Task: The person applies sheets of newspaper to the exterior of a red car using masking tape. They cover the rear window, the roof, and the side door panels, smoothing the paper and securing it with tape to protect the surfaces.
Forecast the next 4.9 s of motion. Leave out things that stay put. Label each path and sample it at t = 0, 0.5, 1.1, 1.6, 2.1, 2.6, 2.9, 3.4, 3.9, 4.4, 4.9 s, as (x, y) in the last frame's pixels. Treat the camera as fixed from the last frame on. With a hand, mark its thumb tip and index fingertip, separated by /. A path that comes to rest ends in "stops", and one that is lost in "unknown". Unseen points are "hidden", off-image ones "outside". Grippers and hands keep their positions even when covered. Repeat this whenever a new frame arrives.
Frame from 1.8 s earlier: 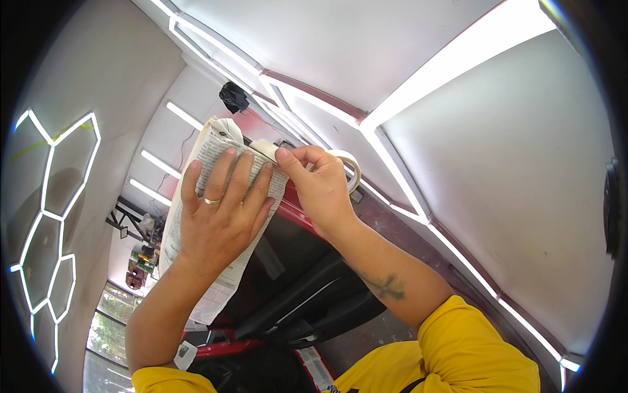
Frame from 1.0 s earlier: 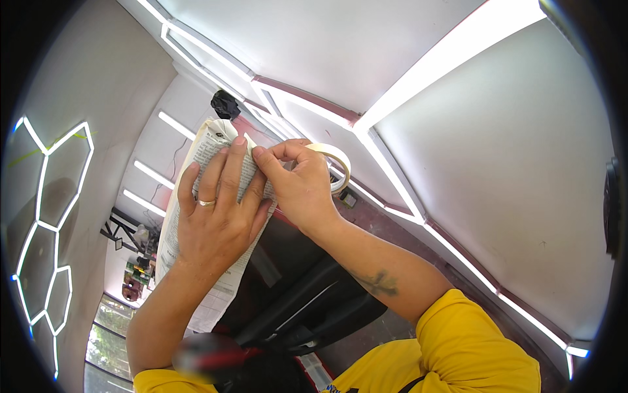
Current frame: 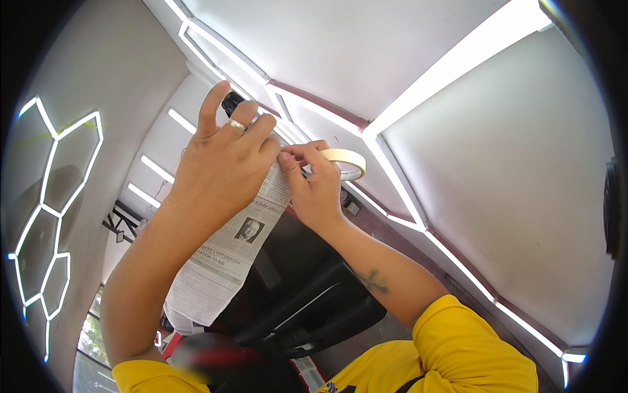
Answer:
roll of masking tape: (342, 165) (366, 220) (335, 279) (350, 306) (357, 307) (382, 321) (403, 294) (371, 195) (347, 180) (320, 164) (330, 153)
strip of masking tape: hidden hidden hidden hidden hidden (367, 331) (358, 311) (316, 220) (291, 198) (291, 199) (300, 194)
left hand: (262, 156)/(262, 144) (254, 143)/(248, 137) (330, 300)/(319, 279) (344, 320)/(338, 304) (353, 323)/(347, 309) (365, 335)/(361, 334) (353, 322)/(348, 325) (310, 239)/(304, 238) (289, 208)/(282, 211) (282, 209)/(279, 216) (290, 202)/(301, 212)
right hand: (282, 158)/(283, 152) (344, 225)/(348, 202) (339, 301)/(341, 250) (351, 323)/(342, 287) (358, 326)/(359, 285) (376, 331)/(374, 304) (402, 279)/(403, 269) (322, 212)/(326, 209) (293, 189)/(305, 177) (292, 189)/(298, 179) (297, 186)/(310, 172)

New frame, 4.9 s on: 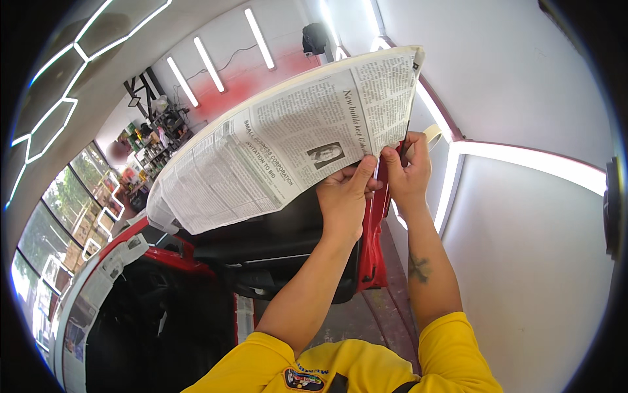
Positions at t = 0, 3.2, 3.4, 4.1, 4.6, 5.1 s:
roll of masking tape: (428, 140) (223, 283) (183, 244) (206, 227) (208, 222) (223, 204)
strip of masking tape: hidden (130, 248) (128, 229) (147, 202) (150, 202) (159, 195)
left hand: (367, 156)/(368, 172) (159, 231)/(154, 224) (145, 206)/(145, 197) (164, 179)/(167, 173) (167, 171)/(167, 164) (172, 176)/(176, 168)
right hand: (380, 146)/(397, 142) (216, 276)/(233, 258) (169, 227)/(183, 223) (184, 204)/(195, 204) (185, 202)/(197, 202) (194, 188)/(213, 199)

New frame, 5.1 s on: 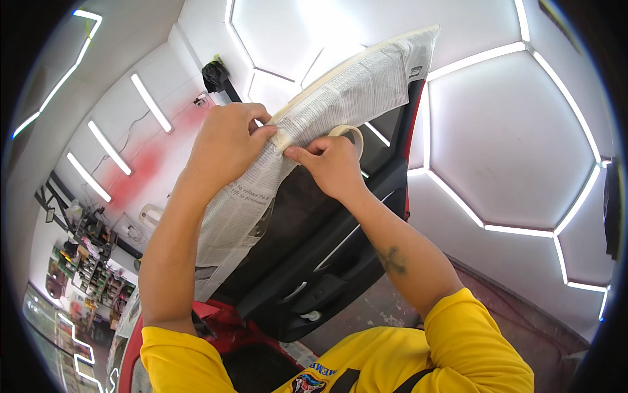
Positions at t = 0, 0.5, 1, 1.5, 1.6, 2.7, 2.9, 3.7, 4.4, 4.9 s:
roll of masking tape: (344, 143) (369, 183) hidden hidden hidden hidden hidden hidden hidden hidden
left hand: (270, 129)/(264, 125) (270, 128)/(260, 124) (260, 127)/(244, 132) (355, 282)/(346, 284) (419, 327)/(412, 330) (534, 350)/(533, 351) (522, 355)/(523, 355) outside outside unknown
right hand: (287, 151)/(306, 163) (327, 192)/(340, 200) (435, 216)/(432, 211) (414, 94)/(406, 95) (406, 93)/(395, 98) (384, 105)/(374, 105) (413, 268)/(402, 262) unknown

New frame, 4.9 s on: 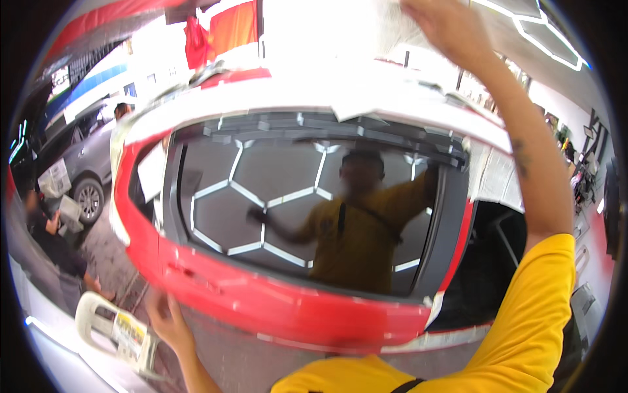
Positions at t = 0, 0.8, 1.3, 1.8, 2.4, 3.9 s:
roll of masking tape: (453, 136) (333, 336) (406, 321) (411, 290) (447, 233) (468, 208)
long folded newspaper sheet: (358, 29) (227, 354) (260, 336) (270, 300) (300, 239) (282, 219)
left hand: (176, 298)/(161, 291) (190, 337)/(184, 327) (196, 296)/(196, 291) (196, 253)/(198, 250) (211, 196)/(212, 193) (209, 184)/(212, 179)
right hand: (423, 12)/(421, 5) (314, 360)/(314, 351) (377, 334)/(386, 332) (382, 301)/(388, 297) (409, 238)/(415, 234) (445, 220)/(447, 216)

